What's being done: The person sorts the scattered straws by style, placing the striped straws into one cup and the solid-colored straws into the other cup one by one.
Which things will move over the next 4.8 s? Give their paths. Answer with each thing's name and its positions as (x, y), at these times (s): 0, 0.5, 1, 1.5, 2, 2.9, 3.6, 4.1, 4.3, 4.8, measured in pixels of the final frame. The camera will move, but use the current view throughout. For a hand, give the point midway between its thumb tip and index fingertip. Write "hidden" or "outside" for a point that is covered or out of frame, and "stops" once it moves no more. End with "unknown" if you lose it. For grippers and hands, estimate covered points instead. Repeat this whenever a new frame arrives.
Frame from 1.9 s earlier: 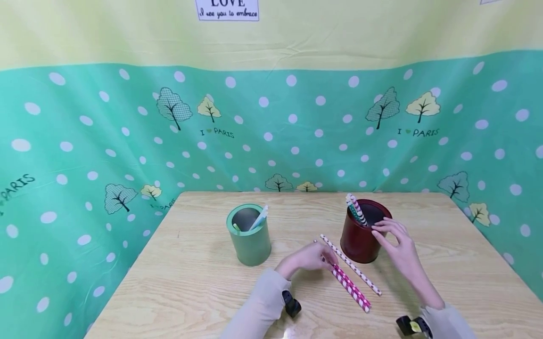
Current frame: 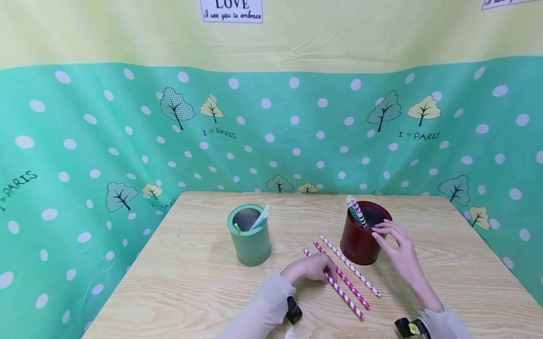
pink and white striped straw: (334, 283) (334, 276) (333, 269) (332, 262) (331, 254) (331, 235) (333, 214) (335, 199) (335, 194) (344, 182)
left hand: (328, 284) (329, 278) (329, 272) (329, 265) (330, 258) (330, 239) (332, 218) (335, 203) (336, 197) (345, 183)

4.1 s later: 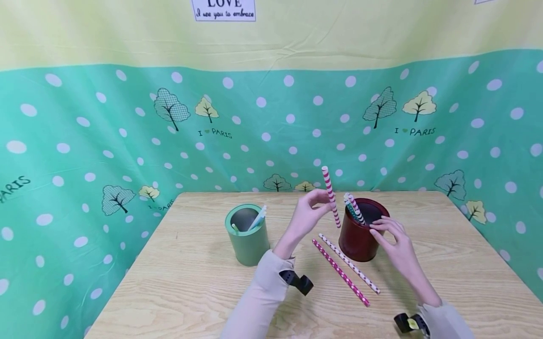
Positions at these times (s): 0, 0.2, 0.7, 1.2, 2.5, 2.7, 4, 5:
pink and white striped straw: (332, 198) (331, 192) (340, 180) (348, 184) hidden hidden hidden hidden
left hand: (332, 201) (333, 195) (342, 181) (351, 183) (335, 216) (335, 221) (334, 255) (336, 268)

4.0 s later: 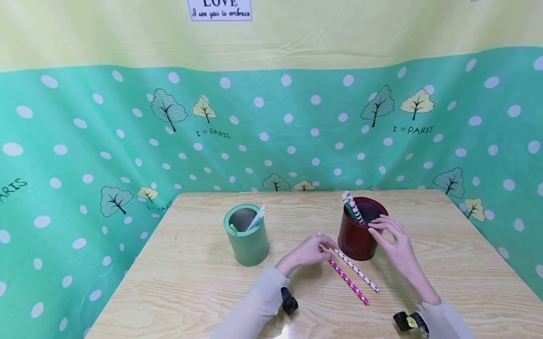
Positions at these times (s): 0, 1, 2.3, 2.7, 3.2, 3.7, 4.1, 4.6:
pink straw with white dots: (340, 271) (340, 271) (337, 268) (338, 261) (335, 251) (332, 240) (333, 226) (330, 206)
left hand: (333, 255) (335, 268) (331, 269) (332, 262) (332, 255) (332, 245) (332, 232) (330, 212)

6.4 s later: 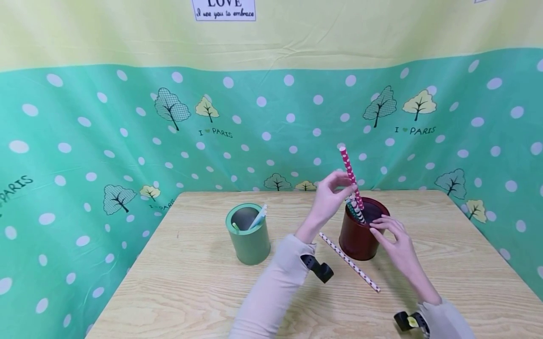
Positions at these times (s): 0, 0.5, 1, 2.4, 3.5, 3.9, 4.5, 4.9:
pink straw with white dots: (352, 179) (355, 185) (361, 208) stops
left hand: (354, 182) (356, 187) (344, 197) (345, 244) (346, 259) (346, 261) (339, 265) (339, 266)

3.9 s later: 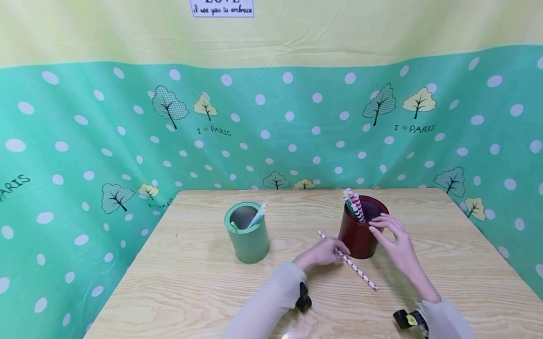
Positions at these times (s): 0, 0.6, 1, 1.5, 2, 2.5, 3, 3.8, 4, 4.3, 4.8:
white straw with red hearts: (347, 260) (343, 264) (341, 263) (341, 264) (339, 260) (336, 253) (332, 241) (330, 210) (328, 202) (326, 189) (329, 177)
left hand: (345, 260) (338, 264) (338, 265) (337, 266) (336, 263) (332, 255) (331, 245) (329, 214) (328, 205) (327, 192) (330, 179)

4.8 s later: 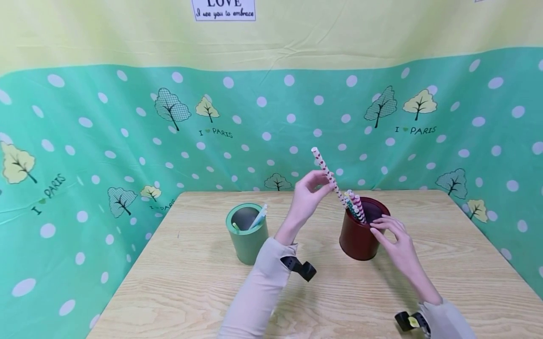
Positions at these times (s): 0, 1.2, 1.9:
white straw with red hearts: (330, 178) (348, 186) (365, 214)
left hand: (331, 181) (348, 185) unknown

